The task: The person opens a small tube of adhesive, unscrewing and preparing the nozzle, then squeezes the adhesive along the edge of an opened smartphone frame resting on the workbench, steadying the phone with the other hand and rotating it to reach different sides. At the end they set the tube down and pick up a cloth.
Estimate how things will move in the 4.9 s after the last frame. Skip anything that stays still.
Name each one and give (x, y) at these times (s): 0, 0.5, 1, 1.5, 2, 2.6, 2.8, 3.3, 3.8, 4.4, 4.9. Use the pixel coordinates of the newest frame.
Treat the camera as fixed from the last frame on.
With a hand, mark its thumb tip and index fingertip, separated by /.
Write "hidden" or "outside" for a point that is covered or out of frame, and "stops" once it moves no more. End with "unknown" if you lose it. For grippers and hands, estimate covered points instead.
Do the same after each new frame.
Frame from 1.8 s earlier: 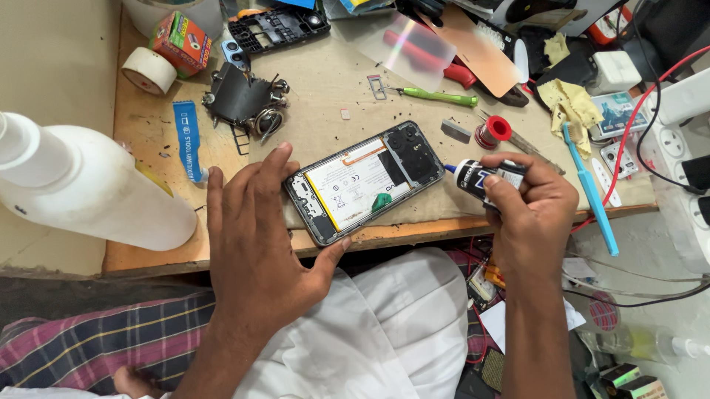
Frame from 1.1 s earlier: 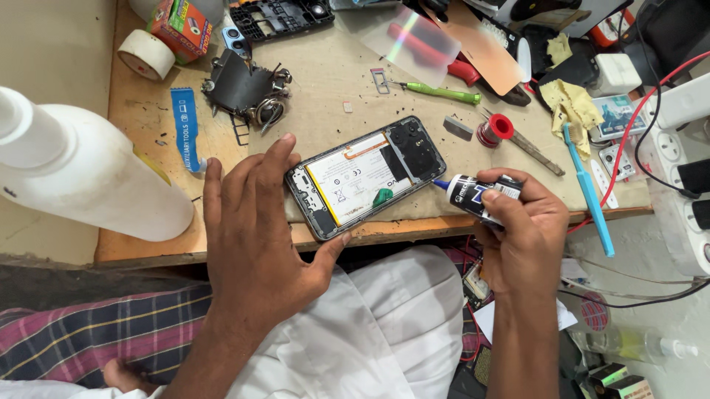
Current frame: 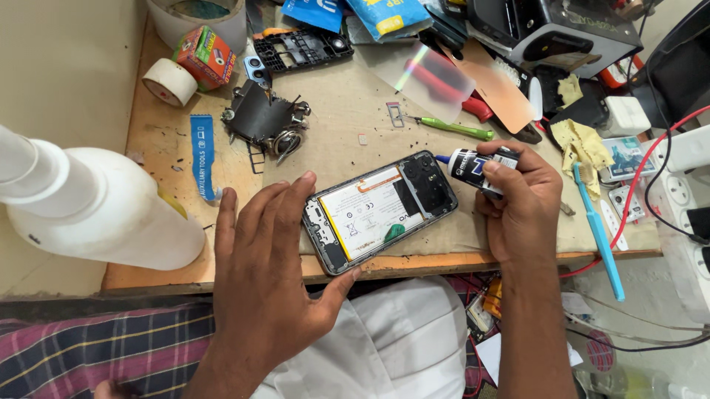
black adhesive tube with blue nozzle: (479, 170) (483, 178) (487, 158) (485, 161) (480, 160) (381, 196) (378, 197) (422, 219) (412, 253) (410, 253) (536, 218)
left hand: (355, 273)/(304, 172) (352, 273)/(301, 172) (352, 272)/(301, 171) (350, 274)/(304, 171) (353, 272)/(305, 172) (354, 279)/(280, 155) (357, 279)/(283, 155) (353, 278)/(288, 160) stops
right hand: (490, 166)/(486, 151) (486, 171)/(484, 157) (495, 152)/(488, 140) (491, 152)/(484, 141) (489, 155)/(480, 143) (390, 191)/(379, 173) (387, 190)/(375, 173) (432, 213)/(418, 191) (427, 246)/(410, 230) (415, 239)/(401, 226) (558, 213)/(540, 198)

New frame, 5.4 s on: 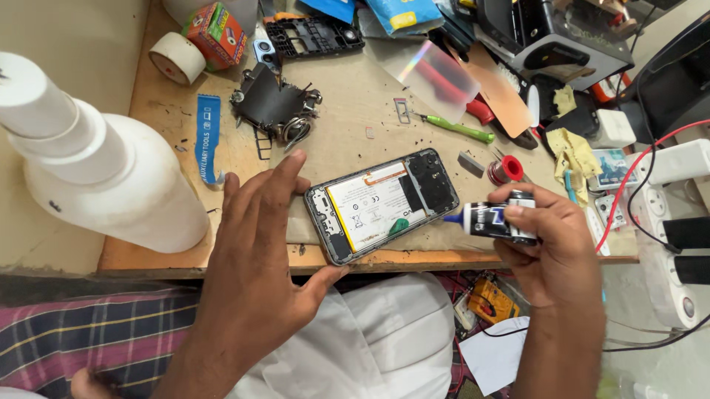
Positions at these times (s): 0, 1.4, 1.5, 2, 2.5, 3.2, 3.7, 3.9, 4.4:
black adhesive tube with blue nozzle: (497, 219) (513, 211) (508, 212) (512, 203) (473, 166) (452, 162) (430, 176) (400, 183) (406, 179)
right hand: (513, 211)/(500, 200) (529, 201)/(517, 187) (523, 203)/(510, 191) (529, 195)/(515, 180) (493, 159)/(479, 146) (466, 154)/(456, 145) (442, 172)/(432, 155) (408, 173)/(398, 162) (411, 170)/(402, 158)

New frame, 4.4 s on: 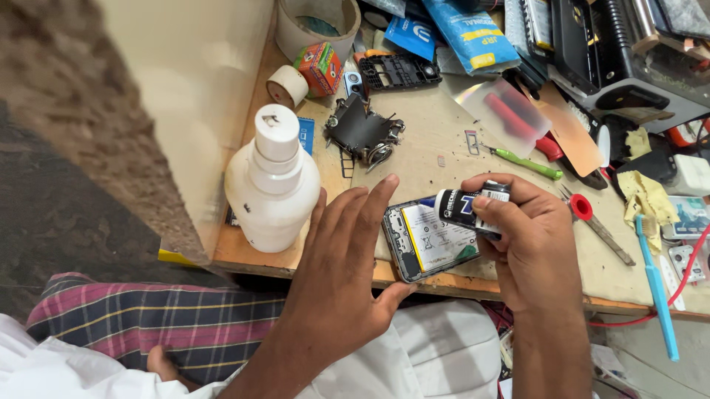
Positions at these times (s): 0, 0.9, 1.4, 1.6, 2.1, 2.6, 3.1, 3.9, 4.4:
black adhesive tube with blue nozzle: (469, 208) (464, 211) (452, 214) (444, 219) (446, 237) (462, 279) (696, 241) (657, 241) (657, 241)
peach phone back cover with dark inner side: (569, 133) (569, 133) (569, 133) (569, 133) (569, 133) (569, 133) (569, 133) (583, 131) outside
left hand: (410, 295)/(387, 178) (409, 295)/(387, 177) (407, 293)/(384, 173) (409, 292)/(385, 172) (409, 292)/(382, 171) (406, 291)/(380, 170) (388, 283)/(365, 169) (384, 277)/(367, 160) (398, 288)/(365, 176)
right hand: (479, 200)/(471, 188) (474, 203)/(466, 191) (461, 205)/(451, 194) (452, 205)/(441, 193) (453, 224)/(441, 213) (467, 266)/(455, 252) (618, 241)/(647, 222) (576, 172)/(607, 127) outside/(644, 265)

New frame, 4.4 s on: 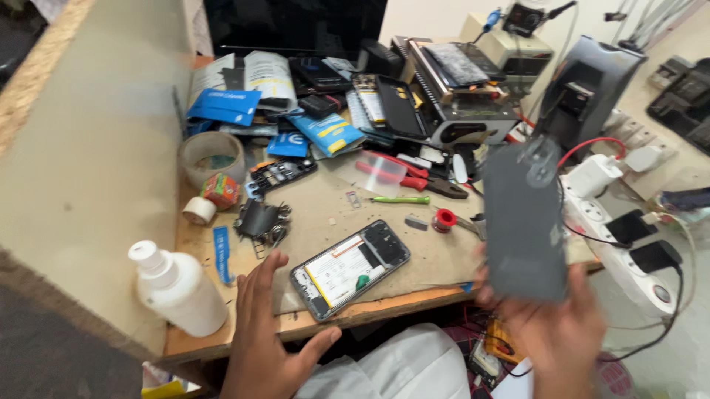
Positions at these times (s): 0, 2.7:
left hand: (334, 333)/(273, 254) (375, 396)/(372, 389)
right hand: (574, 272)/(507, 244) (477, 197)/(475, 187)

